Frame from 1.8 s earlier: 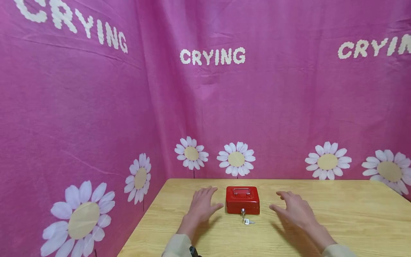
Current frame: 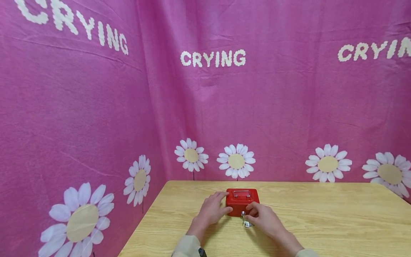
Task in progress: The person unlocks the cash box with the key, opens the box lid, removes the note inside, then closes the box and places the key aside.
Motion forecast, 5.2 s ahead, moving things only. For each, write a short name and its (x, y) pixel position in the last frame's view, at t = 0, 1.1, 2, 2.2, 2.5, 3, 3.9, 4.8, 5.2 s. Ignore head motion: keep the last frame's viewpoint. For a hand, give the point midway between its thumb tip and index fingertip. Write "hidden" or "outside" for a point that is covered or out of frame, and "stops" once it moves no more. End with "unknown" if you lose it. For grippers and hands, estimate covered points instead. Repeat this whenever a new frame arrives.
right hand: (246, 211) (244, 214) (243, 214) (244, 214) (244, 214) (246, 215) (248, 209) (255, 202) (257, 201)

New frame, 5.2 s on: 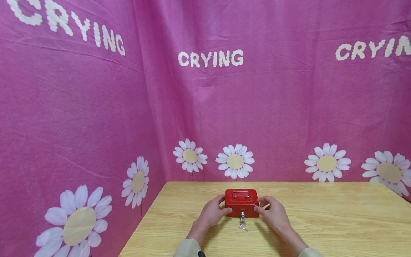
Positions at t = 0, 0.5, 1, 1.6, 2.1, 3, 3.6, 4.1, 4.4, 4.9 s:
left hand: (231, 198) (231, 198) (231, 199) (230, 203) (230, 203) (229, 200) (229, 195) (229, 191) (229, 190) (228, 186)
right hand: (256, 201) (259, 202) (259, 203) (259, 205) (259, 204) (258, 201) (257, 197) (258, 194) (257, 192) (257, 189)

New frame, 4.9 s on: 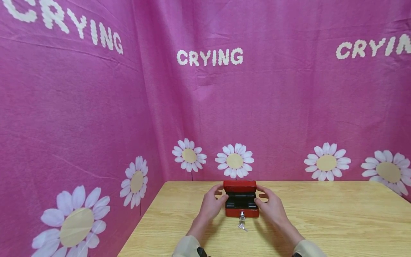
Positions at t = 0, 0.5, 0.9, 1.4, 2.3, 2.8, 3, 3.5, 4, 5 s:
left hand: (228, 186) (228, 184) (229, 184) (229, 184) (229, 189) (230, 195) (230, 197) (232, 198) stops
right hand: (256, 188) (256, 186) (255, 185) (254, 184) (256, 189) (256, 192) (256, 192) (255, 195) stops

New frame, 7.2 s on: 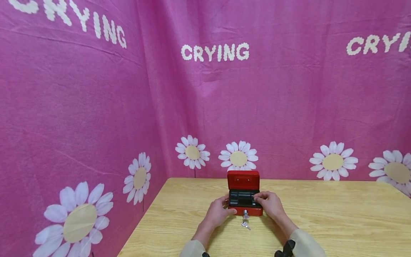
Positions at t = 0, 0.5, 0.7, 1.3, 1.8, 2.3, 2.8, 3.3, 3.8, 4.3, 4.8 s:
black plastic coin tray: (245, 198) (245, 197) (247, 196) (255, 194) (264, 195) (272, 195) (279, 196) (281, 198) stops
right hand: (256, 195) (257, 192) (258, 191) (266, 191) (273, 191) (281, 191) (287, 192) (290, 194) stops

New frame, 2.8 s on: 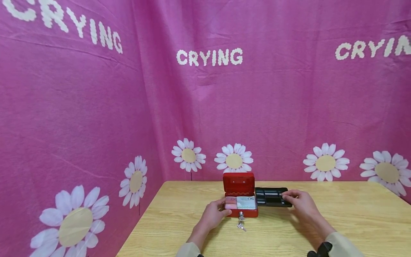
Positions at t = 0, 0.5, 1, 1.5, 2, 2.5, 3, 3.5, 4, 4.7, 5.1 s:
right hand: (282, 193) (284, 195) (284, 195) (283, 195) (284, 196) (286, 197) (285, 194) (274, 194) (260, 196) (246, 204) (247, 196)

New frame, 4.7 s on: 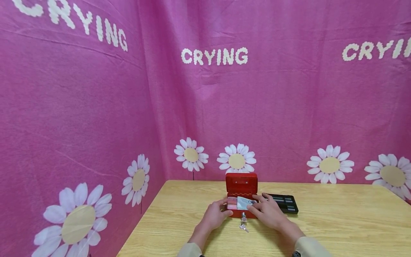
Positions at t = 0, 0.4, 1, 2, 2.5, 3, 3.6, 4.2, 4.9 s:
folded pale green 50 banknote: (247, 203) (244, 203) (245, 201) (243, 198) (247, 195) (253, 195) (264, 198) (270, 202) (277, 211)
right hand: (249, 205) (249, 197) (251, 197) (253, 198) (255, 192) (261, 193) (272, 197) (278, 202) (283, 209)

